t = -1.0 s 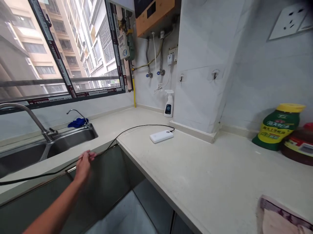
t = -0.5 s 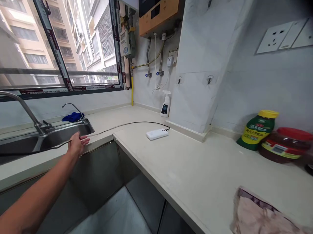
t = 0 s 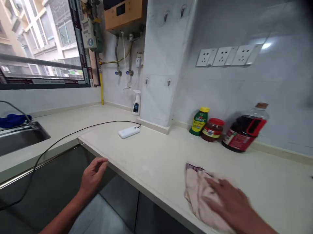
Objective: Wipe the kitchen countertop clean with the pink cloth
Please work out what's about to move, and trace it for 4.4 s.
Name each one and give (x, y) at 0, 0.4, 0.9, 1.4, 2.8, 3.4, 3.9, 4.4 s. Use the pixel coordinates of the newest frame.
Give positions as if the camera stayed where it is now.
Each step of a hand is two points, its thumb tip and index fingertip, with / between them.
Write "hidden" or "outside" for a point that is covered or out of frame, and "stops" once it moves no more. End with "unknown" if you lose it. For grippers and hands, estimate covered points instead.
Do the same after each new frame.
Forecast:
pink cloth: (208, 197) (158, 185) hidden hidden (294, 192) (203, 174) (295, 176) outside
left hand: (106, 163)/(106, 161) (148, 157)/(147, 152) (149, 162)/(147, 152) (149, 161)/(148, 153) (150, 160)/(148, 153) (143, 158)/(147, 155) (145, 158)/(145, 152) (148, 156)/(146, 151)
right hand: (209, 196)/(209, 181) (155, 199)/(155, 177) unknown

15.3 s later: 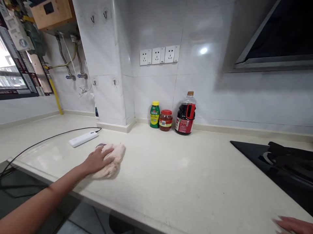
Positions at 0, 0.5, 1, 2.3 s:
pink cloth: (110, 160) (130, 142) (183, 145) hidden
left hand: (111, 157)/(113, 150) (139, 141)/(133, 135) (195, 146)/(184, 138) unknown

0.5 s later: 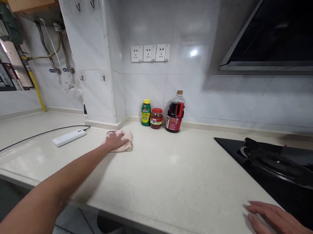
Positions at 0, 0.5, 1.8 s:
pink cloth: (120, 140) (172, 143) hidden
left hand: (129, 139)/(123, 134) (182, 143)/(173, 136) unknown

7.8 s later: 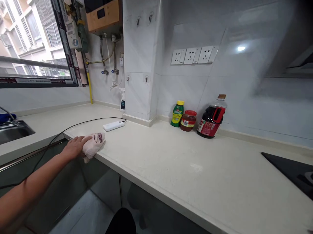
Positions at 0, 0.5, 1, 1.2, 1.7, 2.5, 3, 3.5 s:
pink cloth: (93, 145) (131, 167) (238, 226) (246, 226) (207, 198) outside outside outside
left hand: (83, 151)/(90, 138) (123, 176)/(132, 160) outside/(238, 212) outside/(263, 224) (187, 159)/(188, 154) (189, 161)/(191, 163) (190, 164)/(192, 166) (195, 164)/(198, 165)

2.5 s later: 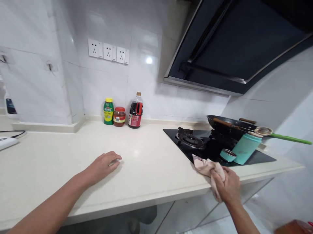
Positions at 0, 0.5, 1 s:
pink cloth: (210, 172) (182, 181) (199, 164)
right hand: (211, 172)/(212, 171) (188, 180)/(185, 178) (201, 167)/(198, 163)

